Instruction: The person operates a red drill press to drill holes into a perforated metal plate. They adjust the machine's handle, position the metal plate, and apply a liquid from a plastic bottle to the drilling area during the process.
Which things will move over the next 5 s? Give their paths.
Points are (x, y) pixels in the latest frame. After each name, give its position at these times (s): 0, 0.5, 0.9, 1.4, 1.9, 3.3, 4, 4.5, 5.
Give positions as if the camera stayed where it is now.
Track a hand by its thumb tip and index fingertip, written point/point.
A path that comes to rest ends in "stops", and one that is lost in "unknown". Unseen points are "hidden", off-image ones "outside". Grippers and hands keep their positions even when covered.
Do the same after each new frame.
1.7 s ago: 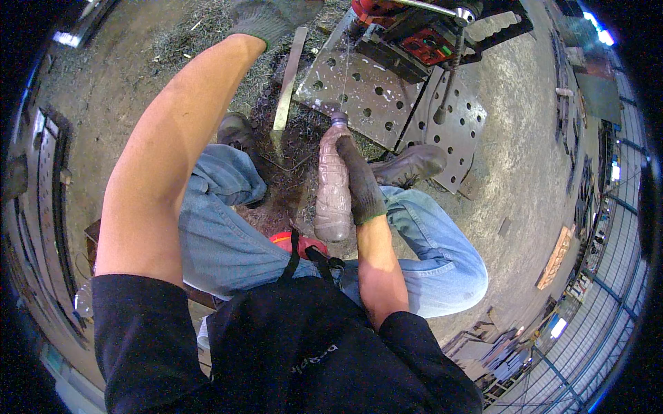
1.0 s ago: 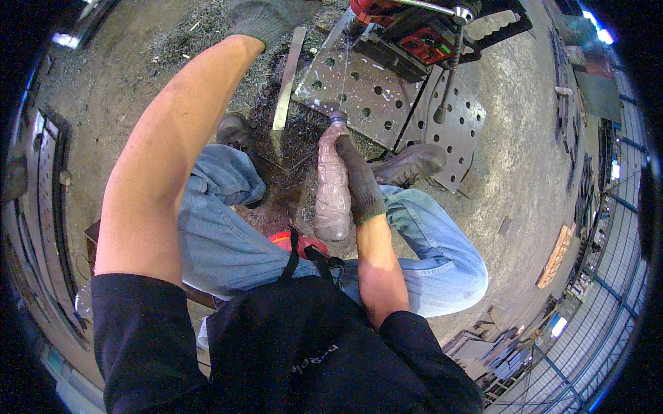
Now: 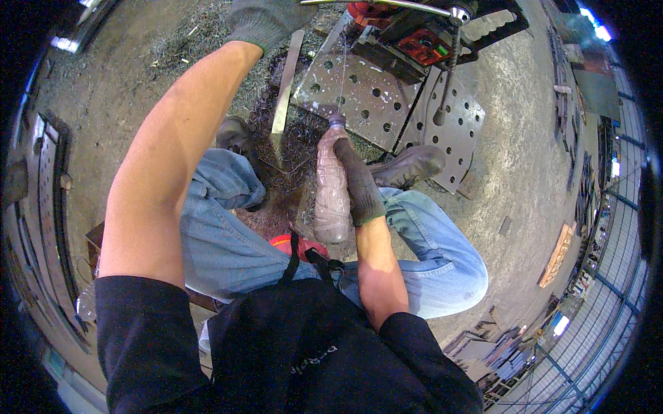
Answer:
drill press metal feed handle: (371, 1) (369, 1) (369, 1) (367, 2) (368, 2) (359, 1) stops
right hand: (341, 140)/(325, 145) (339, 141)/(324, 149) (343, 139)/(324, 144) (339, 142)/(324, 150) (340, 142)/(324, 154) (322, 151)/(317, 154) (332, 146)/(320, 155) (334, 144)/(319, 153) (337, 142)/(318, 152)

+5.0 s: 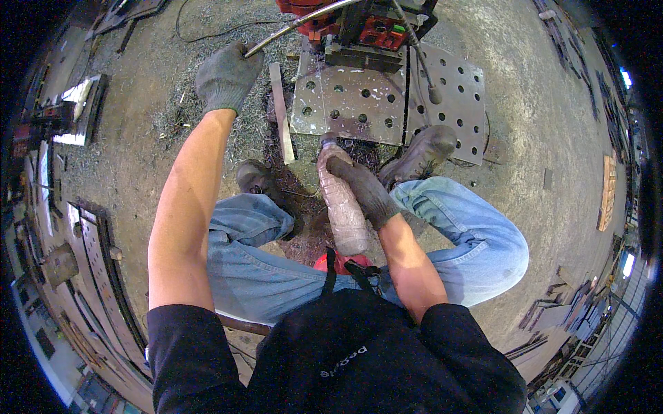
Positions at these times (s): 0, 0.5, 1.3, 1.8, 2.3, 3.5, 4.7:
plastic squirt bottle: (341, 197) (341, 196) (341, 196) (340, 196) (339, 197) (324, 193) (324, 193)
right hand: (332, 159)/(323, 172) (332, 170)/(328, 173) (330, 161)/(324, 173) (332, 160)/(324, 170) (329, 166)/(325, 171) (309, 195)/(313, 170) (309, 195)/(311, 173)

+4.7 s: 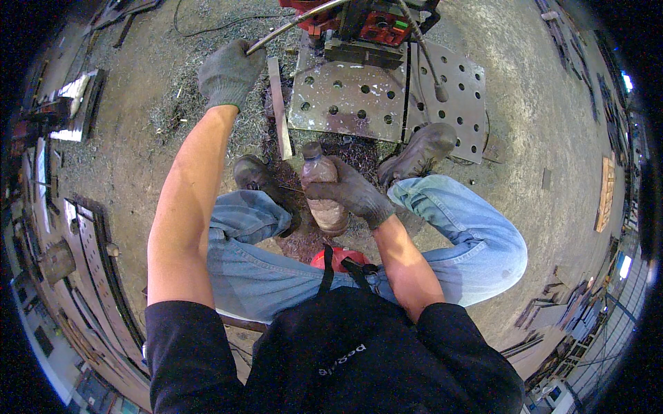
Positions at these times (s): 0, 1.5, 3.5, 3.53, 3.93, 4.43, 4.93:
plastic squirt bottle: (322, 190) (338, 194) stops
right hand: (307, 193)/(310, 169) (329, 158)/(321, 167) stops

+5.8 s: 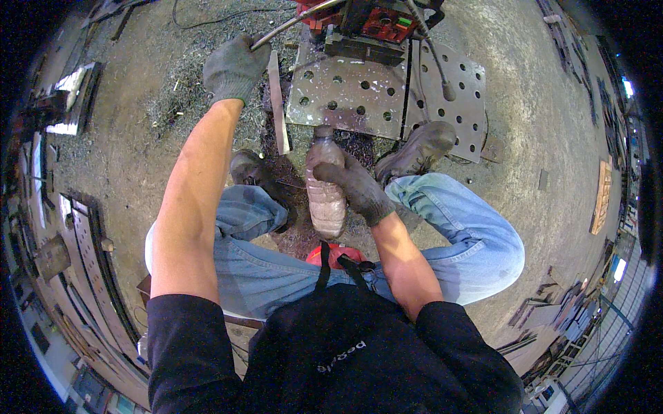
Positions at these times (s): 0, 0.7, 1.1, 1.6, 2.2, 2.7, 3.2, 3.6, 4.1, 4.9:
plastic squirt bottle: (325, 184) (335, 189) (337, 191) (341, 192) (344, 190) (345, 191) (345, 191) (345, 191) (345, 191) (336, 190)
drill press metal feed handle: (305, 14) (304, 16) (304, 17) (320, 9) (320, 12) (321, 12) (321, 12) (322, 12) (320, 12) (313, 15)
right hand: (317, 170)/(313, 157) (331, 154)/(320, 158) (331, 153)/(319, 159) (334, 152)/(326, 158) (339, 148)/(329, 159) (338, 150)/(328, 156) (339, 149)/(328, 159) (339, 149)/(329, 159) (338, 149)/(329, 159) (330, 153)/(324, 168)

